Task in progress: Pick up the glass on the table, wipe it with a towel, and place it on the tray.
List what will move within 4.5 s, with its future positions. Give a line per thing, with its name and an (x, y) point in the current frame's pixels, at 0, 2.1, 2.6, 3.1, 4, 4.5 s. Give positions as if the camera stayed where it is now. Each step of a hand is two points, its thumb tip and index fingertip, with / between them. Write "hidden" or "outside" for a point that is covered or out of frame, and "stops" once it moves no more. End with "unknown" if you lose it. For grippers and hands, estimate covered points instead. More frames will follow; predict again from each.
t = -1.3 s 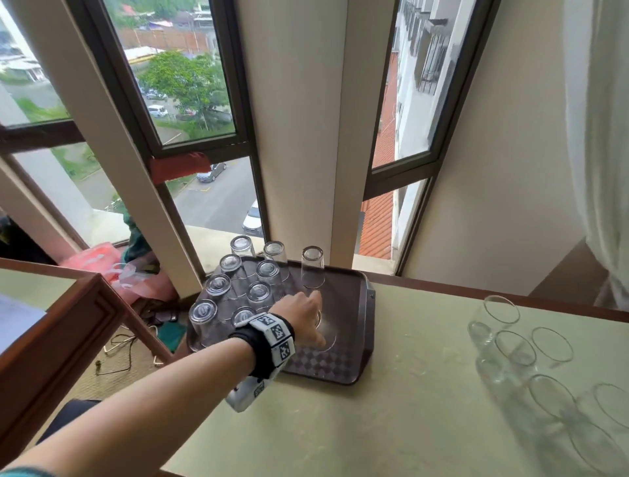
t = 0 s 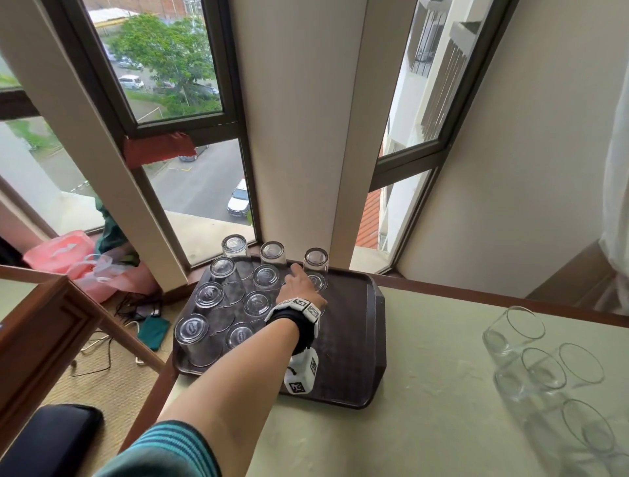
clear drinking glass: (529, 376) hidden (543, 372) (551, 374) (533, 364) (523, 352)
red towel: hidden hidden (602, 375) (577, 376) (564, 374) (563, 363)

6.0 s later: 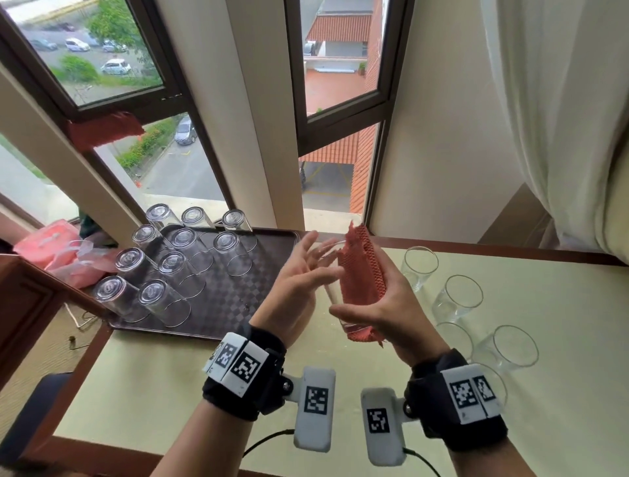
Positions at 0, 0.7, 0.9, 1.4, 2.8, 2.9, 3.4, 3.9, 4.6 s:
clear drinking glass: (347, 282) (339, 284) (342, 283) (347, 271) (344, 266) (344, 260) (345, 266) (341, 267) (340, 259)
red towel: (362, 280) (354, 284) (354, 289) (359, 279) (360, 274) (359, 275) (365, 273) (358, 271) (360, 262)
left hand: (348, 276)/(319, 234) (356, 259)/(319, 240) (342, 256)/(345, 249) (346, 252)/(348, 224) (360, 245)/(330, 224) (353, 244)/(339, 227) (350, 250)/(336, 227) (354, 243)/(324, 226) (346, 253)/(328, 228)
right hand: (330, 308)/(349, 238) (323, 310)/(337, 245) (338, 311)/(333, 257) (340, 301)/(340, 242) (337, 295)/(341, 236) (350, 292)/(339, 241) (340, 300)/(340, 235) (334, 301)/(339, 232) (341, 290)/(341, 228)

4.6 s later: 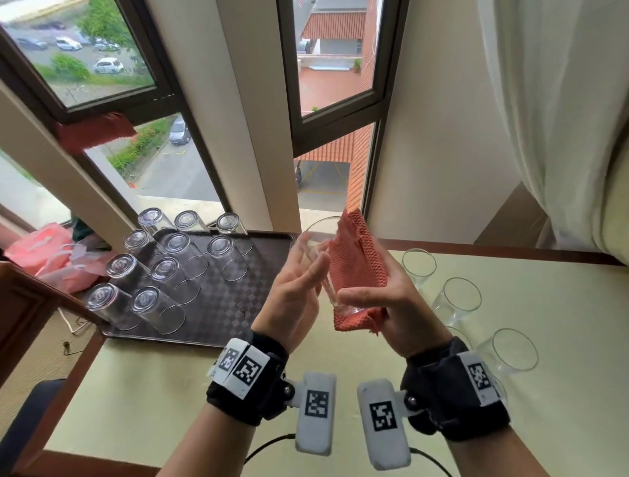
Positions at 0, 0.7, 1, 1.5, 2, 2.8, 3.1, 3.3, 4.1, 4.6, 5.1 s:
clear drinking glass: (336, 267) (330, 272) (328, 276) (334, 271) (333, 266) (346, 285) (342, 280) (323, 274) (331, 277) (320, 272) (318, 270)
red towel: (357, 269) (351, 269) (345, 280) (354, 279) (363, 289) (378, 267) (378, 263) (373, 264) (362, 274) stops
left hand: (343, 262)/(324, 233) (327, 269)/(320, 245) (329, 249)/(335, 248) (340, 255)/(347, 240) (343, 262)/(330, 247) (355, 305)/(335, 265) (351, 295)/(329, 258) (334, 289)/(310, 251) (340, 296)/(318, 254) (327, 289)/(305, 250) (329, 286)/(307, 251)
right hand: (338, 300)/(338, 234) (320, 297)/(338, 230) (322, 309)/(323, 249) (336, 304)/(330, 248) (331, 315)/(341, 258) (363, 301)/(359, 259) (368, 300)/(358, 258) (370, 304)/(355, 269) (351, 307)/(344, 256) (353, 308)/(342, 254) (350, 314)/(339, 255)

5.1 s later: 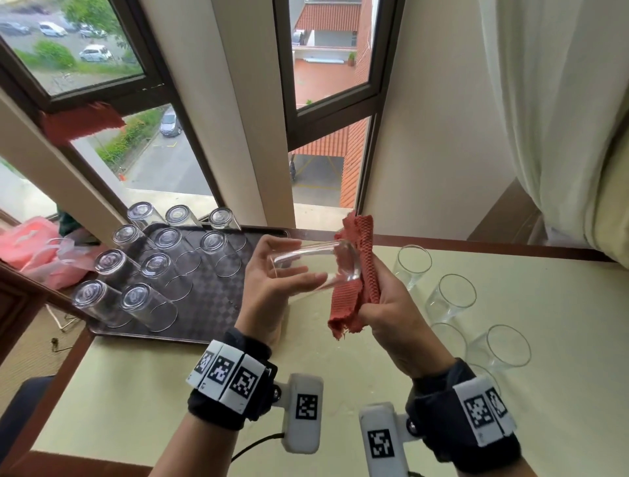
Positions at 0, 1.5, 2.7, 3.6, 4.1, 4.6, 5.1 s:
clear drinking glass: (314, 268) (350, 285) (329, 295) (304, 275) (310, 285) (309, 287) (303, 287)
red towel: (355, 272) (372, 270) (357, 299) (347, 283) (348, 283) (325, 293) (320, 293)
left hand: (326, 284)/(303, 248) (373, 303)/(345, 248) (332, 281)/(321, 262) (302, 247)/(288, 257) (307, 256)/(298, 267) (303, 257)/(296, 269) (302, 254)/(293, 263)
right hand: (347, 312)/(336, 252) (359, 264)/(354, 250) (364, 285)/(332, 269) (338, 296)/(328, 280) (359, 292)/(366, 263) (348, 282)/(330, 285) (331, 334)/(317, 292)

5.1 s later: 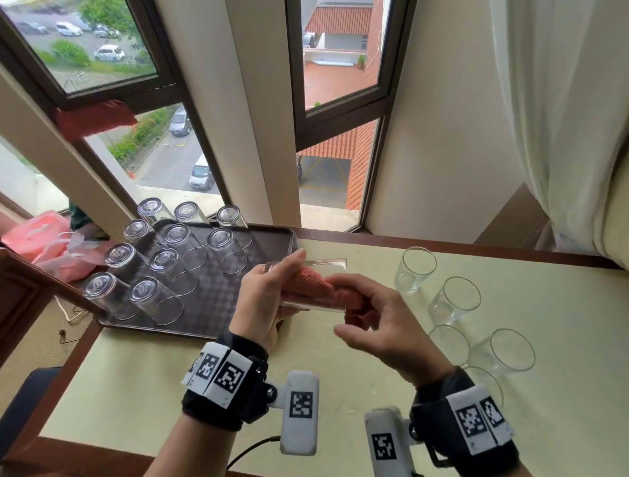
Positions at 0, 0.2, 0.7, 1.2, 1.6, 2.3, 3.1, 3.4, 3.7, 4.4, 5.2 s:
clear drinking glass: (308, 284) (311, 287) (316, 280) (329, 281) (332, 282) (320, 267) (337, 277) (325, 269) (322, 273) (333, 273) (330, 271)
red towel: (324, 289) (328, 291) (331, 286) (342, 289) (340, 288) (328, 276) (345, 278) (328, 273) (325, 279) (342, 276) (341, 277)
left hand: (308, 251)/(298, 261) (312, 250)/(302, 264) (317, 248)/(305, 257) (340, 288)/(335, 276) (344, 309)/(331, 264) (322, 286)/(323, 262) (345, 313)/(333, 259) (332, 303)/(321, 245) (324, 298)/(321, 258) (344, 305)/(332, 248) (344, 300)/(328, 256)
right hand: (334, 330)/(322, 288) (325, 327)/(320, 282) (320, 314)/(317, 272) (354, 311)/(346, 290) (344, 315)/(344, 292) (342, 303)/(333, 278) (353, 304)/(341, 277) (337, 287)/(330, 271) (341, 307)/(328, 280) (346, 294)/(338, 265) (351, 301)/(343, 276)

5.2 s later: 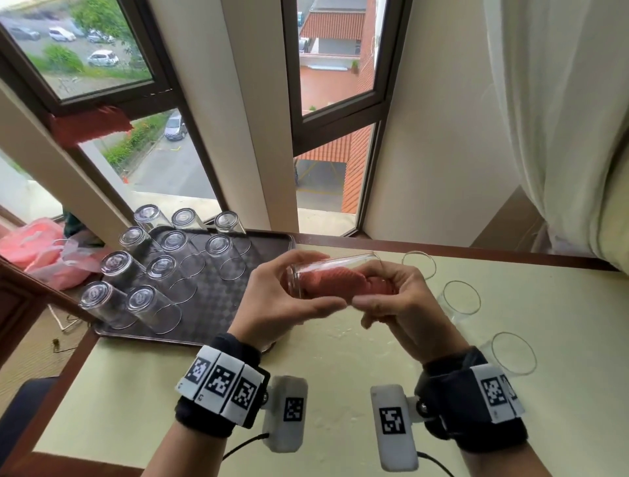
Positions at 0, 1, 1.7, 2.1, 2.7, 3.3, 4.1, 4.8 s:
clear drinking glass: (332, 278) (343, 279) (327, 285) (325, 284) (329, 278) (321, 279) (314, 289) (275, 284)
red towel: (343, 284) (350, 283) (335, 289) (333, 288) (338, 280) (333, 283) (328, 296) (280, 288)
left hand: (347, 308)/(330, 263) (351, 315)/(336, 258) (334, 308)/(322, 269) (328, 301)/(320, 263) (345, 312)/(318, 255) (327, 295)/(319, 272) (312, 293)/(314, 280) (282, 321)/(258, 261)
right hand: (354, 309)/(346, 284) (360, 313)/(345, 278) (340, 319)/(334, 290) (349, 315)/(338, 291) (356, 315)/(337, 274) (356, 307)/(339, 286) (334, 319)/(327, 291) (288, 315)/(283, 283)

